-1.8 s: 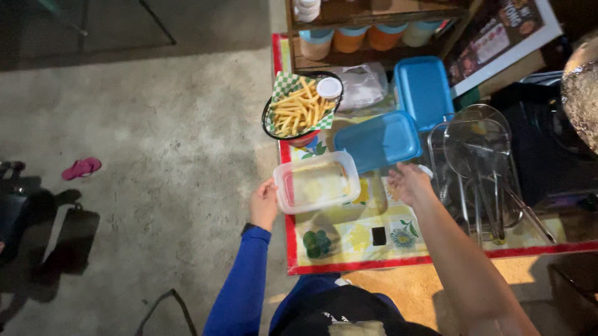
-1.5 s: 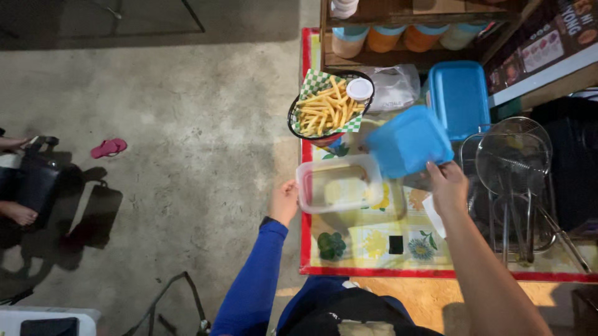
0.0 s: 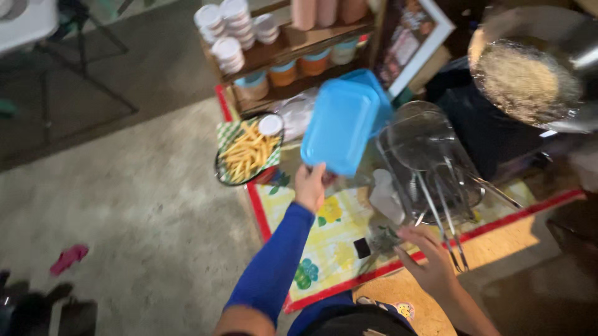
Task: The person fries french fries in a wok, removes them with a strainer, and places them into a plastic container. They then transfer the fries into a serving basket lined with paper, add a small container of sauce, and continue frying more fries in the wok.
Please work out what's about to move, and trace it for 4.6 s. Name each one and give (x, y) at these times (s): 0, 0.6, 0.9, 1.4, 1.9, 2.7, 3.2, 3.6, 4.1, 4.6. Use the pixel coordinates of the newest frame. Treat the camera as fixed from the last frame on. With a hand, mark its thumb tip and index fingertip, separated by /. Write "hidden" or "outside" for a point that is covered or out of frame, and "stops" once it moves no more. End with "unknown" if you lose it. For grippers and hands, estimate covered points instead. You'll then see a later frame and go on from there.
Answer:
clear plastic container: (338, 131) (372, 88) stops
blue plastic lid: (340, 126) (374, 82) stops
large wire strainer: (420, 137) (420, 137) (420, 137) (420, 137) (416, 145) (487, 49) outside (573, 62) (557, 48) (571, 42)
short metal tongs: (455, 182) (455, 182) (455, 182) (455, 182) (430, 174) (429, 159) (427, 157) (427, 158) (489, 158) (443, 96)
left hand: (323, 163)/(321, 162) (372, 152)/(373, 161) (415, 224)/(412, 214) (481, 228)/(463, 218) (453, 198)/(423, 188) (469, 180)/(467, 166) (455, 179)/(452, 169) (454, 175)/(447, 166) (473, 181)/(469, 171) (415, 145)/(414, 133)
right hand: (398, 251)/(400, 233) (495, 320)/(498, 309) (536, 255)/(540, 236) (481, 205)/(485, 195) (484, 215)/(480, 214) (595, 170)/(592, 178) outside outside outside outside

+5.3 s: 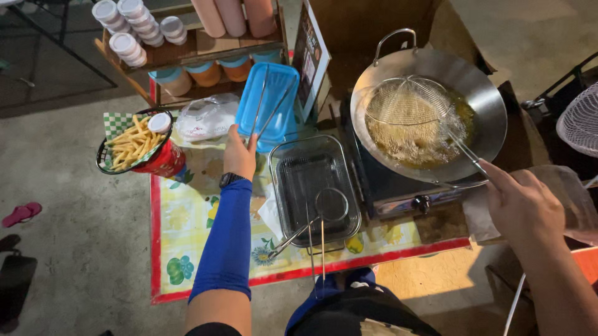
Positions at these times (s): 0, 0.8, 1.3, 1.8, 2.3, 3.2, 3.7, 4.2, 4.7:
large wire strainer: (408, 110) (457, 72) (471, 63) (454, 106) (443, 99) (428, 117) (445, 115) (425, 140) (462, 98)
long metal tongs: (317, 238) (327, 208) (342, 218) (415, 176) (458, 167) (458, 168) (453, 170) (449, 172) (450, 187)
batch of pale french fries: (411, 126) (423, 122) (423, 122) (409, 125) (414, 119) (424, 124) (425, 133) (426, 124) (421, 115)
left hand: (253, 134)/(235, 124) (320, 253)/(298, 237) (319, 266)/(306, 260) (327, 245)/(312, 223) (338, 223)/(322, 199) (337, 229)/(321, 205) (336, 226)/(321, 203) (332, 231)/(317, 206) (337, 235)/(321, 210)
right hand: (491, 183)/(486, 165) (551, 174)/(551, 142) (553, 149)/(552, 126) (545, 188)/(533, 167) (527, 180)/(522, 161) (521, 175)/(511, 158) (595, 188)/(587, 161) (568, 201)/(555, 182) (570, 179)/(565, 155)

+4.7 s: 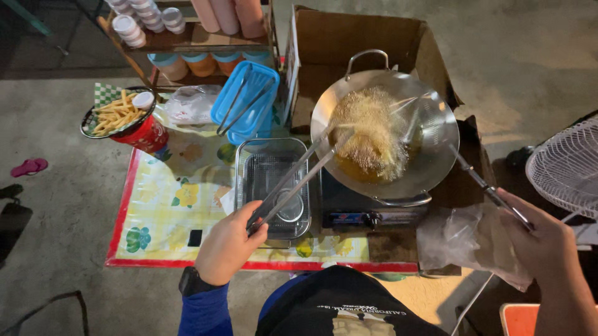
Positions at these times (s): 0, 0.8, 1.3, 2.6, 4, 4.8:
large wire strainer: (411, 121) (387, 131) (394, 126) (394, 111) (399, 122) (281, 165)
long metal tongs: (298, 179) (298, 179) (299, 183) (346, 155) (280, 189) (262, 228)
batch of pale french fries: (370, 131) (361, 138) (380, 137) (372, 142) stops
left hand: (265, 227)/(258, 202) (265, 228)/(256, 206) (269, 229)/(260, 206) (308, 210)/(302, 189) (267, 244)/(260, 224) (248, 244)/(242, 236)
right hand: (504, 217)/(504, 193) (469, 209)/(462, 194) (479, 221)/(476, 195) (463, 227)/(463, 213) (430, 254)/(438, 234) (308, 251)/(313, 240)

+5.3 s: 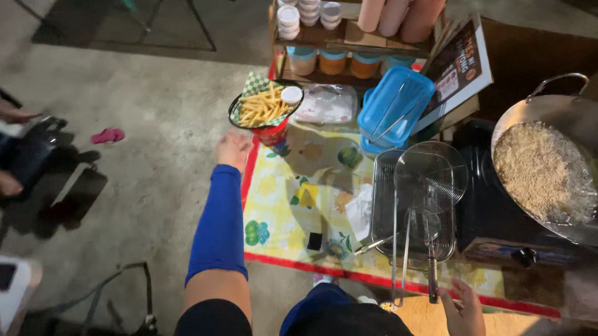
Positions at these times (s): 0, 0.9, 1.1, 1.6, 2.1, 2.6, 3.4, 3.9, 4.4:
paper-lined basket of fries with sauce cup: (265, 105) (269, 116) (316, 151) outside outside outside outside hidden hidden
left hand: (230, 126)/(235, 123) (227, 121)/(229, 120) (276, 140)/(276, 135) (479, 303)/(483, 302) outside outside (545, 243)/(555, 251) outside (596, 331)/(587, 305)
right hand: (440, 288)/(455, 276) (445, 310)/(455, 296) (469, 323)/(469, 307) outside outside outside outside unknown

